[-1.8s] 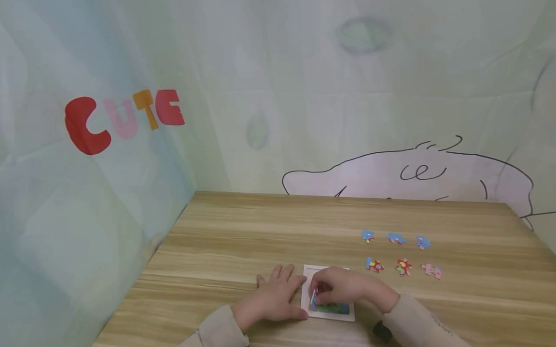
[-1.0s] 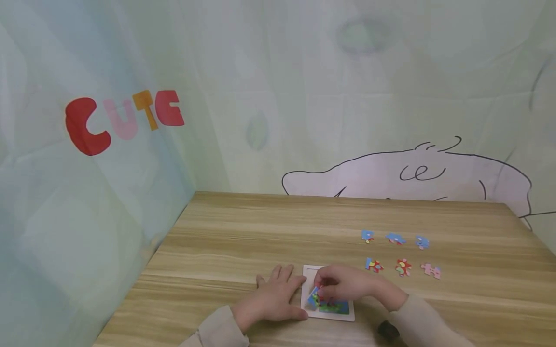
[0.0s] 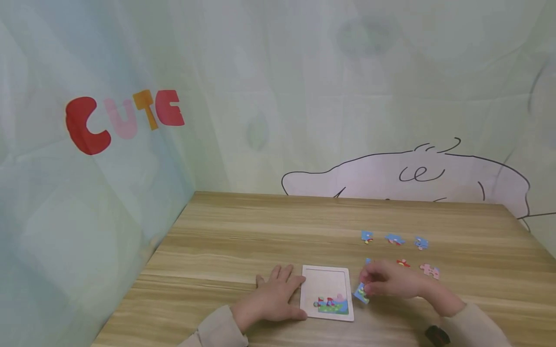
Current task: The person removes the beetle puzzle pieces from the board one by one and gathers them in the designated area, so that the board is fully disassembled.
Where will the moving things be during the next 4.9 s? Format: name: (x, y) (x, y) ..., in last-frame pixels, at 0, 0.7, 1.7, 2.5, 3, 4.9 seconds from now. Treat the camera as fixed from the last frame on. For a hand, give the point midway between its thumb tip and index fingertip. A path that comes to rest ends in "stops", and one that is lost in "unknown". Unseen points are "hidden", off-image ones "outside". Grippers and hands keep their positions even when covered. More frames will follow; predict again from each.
blue and red corner puzzle piece: (362, 293) (370, 300) (371, 304) stops
right hand: (353, 287) (357, 294) (356, 294) (341, 285) (325, 286) (314, 304)

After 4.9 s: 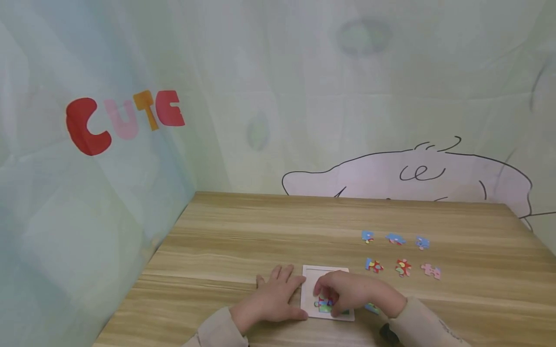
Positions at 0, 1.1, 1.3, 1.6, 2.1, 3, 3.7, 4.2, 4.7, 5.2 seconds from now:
green and blue edge puzzle piece: (325, 305) (324, 304) (324, 304) (325, 302) (342, 295) (387, 297) (409, 304) stops
right hand: (314, 304) (313, 302) (313, 300) (314, 297) (333, 292) (375, 291) (396, 298) (394, 301) (393, 298) (371, 282)

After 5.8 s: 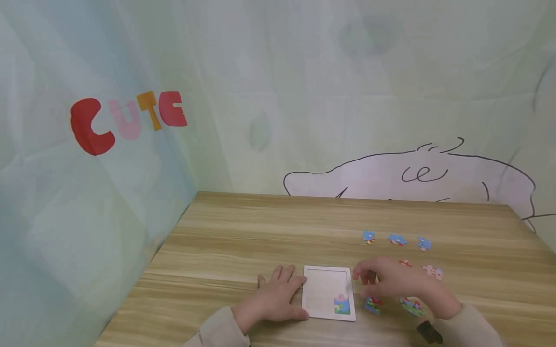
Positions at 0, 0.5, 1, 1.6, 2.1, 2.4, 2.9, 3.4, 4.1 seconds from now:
pink and blue corner puzzle piece: (342, 305) (342, 305) (342, 305) (341, 305) (340, 304) (341, 304) (355, 298) (389, 296) hidden
right hand: (345, 286) (329, 296) (326, 301) (327, 303) (329, 304) (328, 302) (343, 293) (376, 290) unknown

